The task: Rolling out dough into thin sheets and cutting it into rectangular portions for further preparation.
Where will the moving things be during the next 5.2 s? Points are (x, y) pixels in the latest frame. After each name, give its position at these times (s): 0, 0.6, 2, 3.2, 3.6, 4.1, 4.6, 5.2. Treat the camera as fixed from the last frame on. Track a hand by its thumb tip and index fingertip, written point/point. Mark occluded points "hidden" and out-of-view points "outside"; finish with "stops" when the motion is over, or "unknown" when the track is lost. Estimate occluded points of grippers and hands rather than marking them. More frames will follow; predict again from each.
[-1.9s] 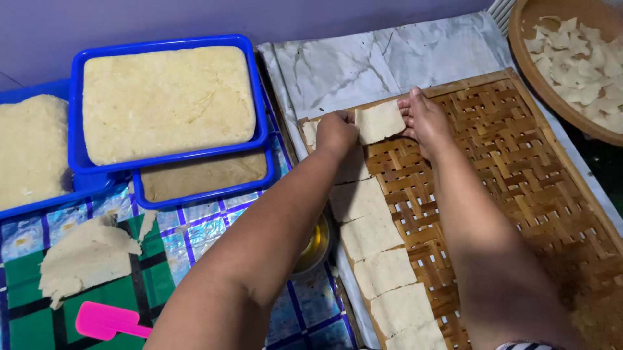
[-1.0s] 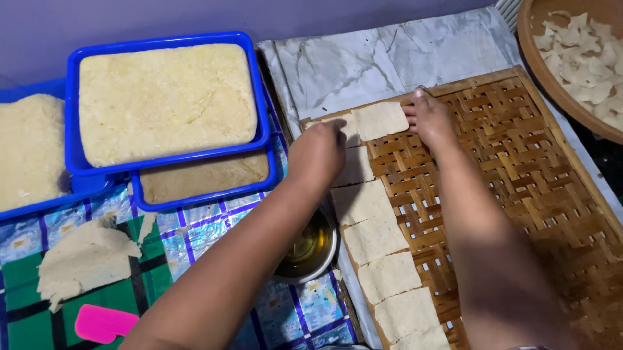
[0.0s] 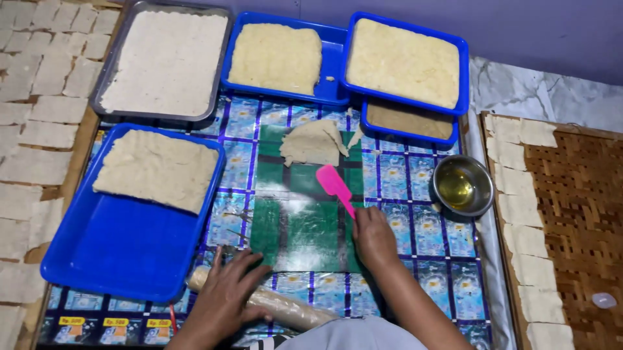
pink plastic spatula: (340, 192) hidden (387, 184) stops
plastic-wrapped rolling pin: (268, 303) (310, 176) (309, 127) (304, 160) (303, 146) (305, 155) (299, 187) (306, 162)
ragged dough sheet: (313, 143) (313, 143) (314, 119) (312, 140) (309, 135) (309, 141) (306, 155) (309, 147)
left hand: (271, 318)/(268, 267) (293, 194)/(295, 164) (285, 127)/(282, 98) (283, 162)/(275, 136) (276, 135)/(272, 110) (273, 132)/(268, 105) (279, 189)/(271, 163) (288, 163)/(279, 148)
right hand: (355, 223)/(356, 216) (348, 166)/(359, 180) (334, 136)/(345, 111) (330, 168)/(347, 143) (333, 143)/(344, 119) (338, 141)/(341, 122) (330, 195)/(336, 168) (342, 165)/(344, 147)

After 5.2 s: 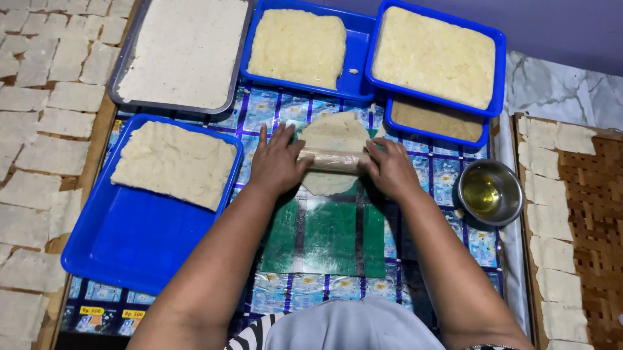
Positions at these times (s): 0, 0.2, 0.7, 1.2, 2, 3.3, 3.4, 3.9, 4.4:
plastic-wrapped rolling pin: (333, 161) (334, 162) (332, 199) (333, 211) (325, 213) (335, 159) (335, 157) (334, 161) (337, 168)
ragged dough sheet: (333, 144) (335, 143) (332, 155) (332, 155) (326, 154) (333, 173) (332, 172) (332, 173) (336, 151)
left hand: (312, 161)/(302, 145) (312, 131)/(303, 107) (307, 210)/(307, 180) (293, 207)/(305, 195) (287, 220)/(294, 194) (307, 127)/(298, 118) (307, 123)/(295, 104) (305, 127)/(295, 103) (306, 144)/(301, 120)
right hand: (365, 163)/(368, 145) (361, 142)/(367, 126) (353, 218)/(363, 188) (366, 221)/(366, 202) (343, 122)/(348, 120) (368, 146)/(374, 140) (368, 143)/(372, 126) (363, 143)/(374, 123) (367, 158)/(375, 136)

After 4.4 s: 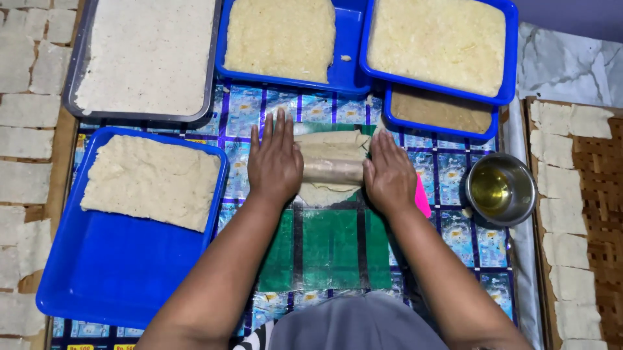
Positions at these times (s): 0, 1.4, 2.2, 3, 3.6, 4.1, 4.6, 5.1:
pink plastic spatula: (422, 198) (422, 198) (422, 198) (422, 198) (422, 198) (422, 198) (422, 198) (413, 212)
plastic-wrapped rolling pin: (332, 171) (326, 165) (322, 169) (327, 182) (322, 216) (324, 170) (321, 198) (325, 233)
ragged dough sheet: (330, 156) (326, 182) (323, 184) (325, 161) (322, 167) (324, 186) (326, 166) (325, 170)
left hand: (297, 147)/(290, 119) (287, 125)/(274, 98) (293, 147)/(279, 122) (292, 147)/(283, 115) (279, 225)/(288, 206) (292, 138)/(282, 110) (292, 203)/(287, 176) (291, 238)/(283, 217)
right hand: (365, 159)/(373, 135) (356, 135)/(370, 104) (346, 148)/(360, 116) (355, 146)/(358, 122) (361, 230)/(359, 201) (355, 143)/(364, 115) (345, 217)/(357, 185) (416, 219)/(425, 202)

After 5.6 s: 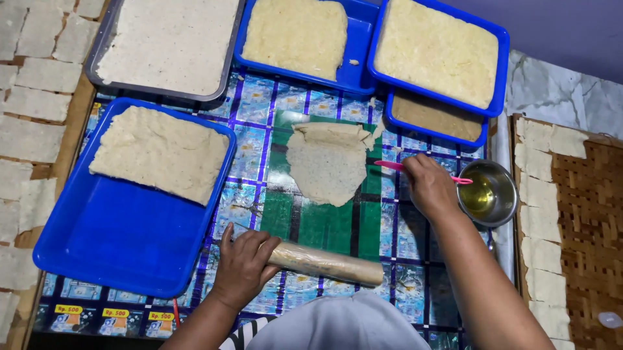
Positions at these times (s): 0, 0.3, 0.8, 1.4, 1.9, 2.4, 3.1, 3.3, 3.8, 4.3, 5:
pink plastic spatula: (399, 167) (389, 159) (380, 163) (369, 161) (348, 157) (320, 153) (292, 130) (361, 161) (364, 200) (357, 179) (374, 167)
plastic-wrapped rolling pin: (313, 262) (316, 262) (317, 262) (319, 263) (320, 264) (318, 265) (317, 267) (319, 273) (313, 280) stops
left hand: (279, 266)/(276, 238) (279, 267)/(277, 239) (281, 268)/(278, 239) (282, 269)/(278, 241) (282, 269)/(278, 241) (281, 270)/(277, 242) (281, 273)/(276, 246) (278, 277)/(276, 250) (279, 287)/(278, 257) stops
right hand: (407, 174)/(407, 169) (397, 164)/(397, 159) (391, 170)/(392, 164) (385, 170)/(382, 165) (363, 166)/(363, 163) (340, 162)/(343, 162) (326, 142)/(327, 138) (376, 171)/(386, 179) (370, 210)/(377, 213) (368, 195)/(375, 196) (401, 183)/(399, 175)

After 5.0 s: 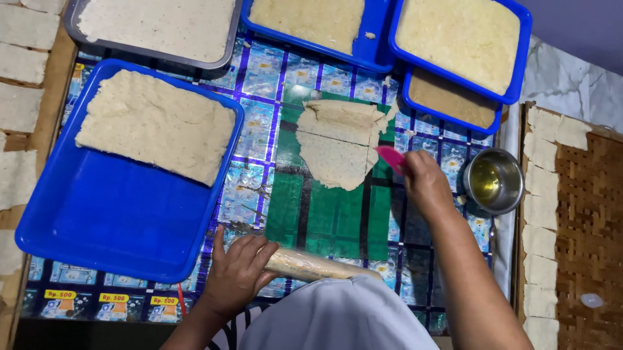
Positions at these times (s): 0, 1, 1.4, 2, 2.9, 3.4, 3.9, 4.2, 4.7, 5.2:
pink plastic spatula: (393, 159) (365, 174) (330, 167) (328, 187) (314, 187) (343, 157) (375, 182) (357, 185) (322, 136) (380, 120)
plastic-wrapped rolling pin: (311, 267) (312, 270) (308, 269) (286, 280) (261, 282) (260, 286) (301, 277) (299, 260) stops
small dough scrap: hidden hidden hidden hidden hidden hidden (334, 172) (334, 173) (315, 127) (373, 91)
left hand: (278, 275)/(273, 243) (276, 275)/(272, 244) (276, 278)/(271, 244) (265, 292)/(260, 259) (257, 291)/(249, 266) (260, 299)/(246, 268) (271, 252)/(271, 239) (289, 212)/(292, 197) (292, 189)/(288, 165) (305, 180)/(304, 161)
right hand: (407, 173)/(406, 164) (375, 178)/(368, 172) (331, 174)/(335, 170) (330, 181)/(338, 184) (319, 171)/(327, 173) (343, 148)/(353, 151) (376, 182)/(388, 177) (356, 179)/(365, 170) (325, 142)/(334, 126) (381, 127)/(389, 122)

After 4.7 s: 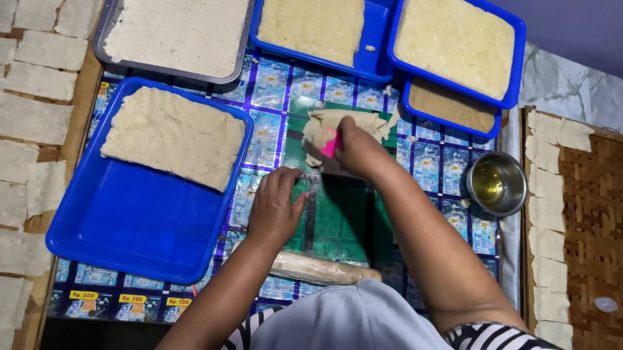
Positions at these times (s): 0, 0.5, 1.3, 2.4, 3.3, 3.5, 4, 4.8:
pink plastic spatula: (332, 145) (387, 129) (397, 174) (322, 155) (310, 131) (333, 123) (403, 168) (387, 185)
thin rectangular dough piece: (337, 166) (337, 166) (337, 166) (337, 166) (337, 166) (337, 166) (337, 166) (364, 163)
small dough scrap: (325, 137) (379, 102) (394, 143) (385, 122) stops
left hand: (305, 195)/(301, 172) (316, 186)/(316, 169) (319, 172)/(311, 159) (303, 158)/(302, 153) (294, 166)/(294, 159) (292, 167)/(291, 160) (298, 166)/(303, 159) (346, 166)/(354, 161)
right hand: (335, 150)/(343, 136) (388, 136)/(395, 131) (396, 163)/(395, 162) (350, 161)/(333, 152) (328, 161)/(323, 140) (343, 143)/(342, 143) (419, 172)/(419, 177) (384, 192)/(386, 195)

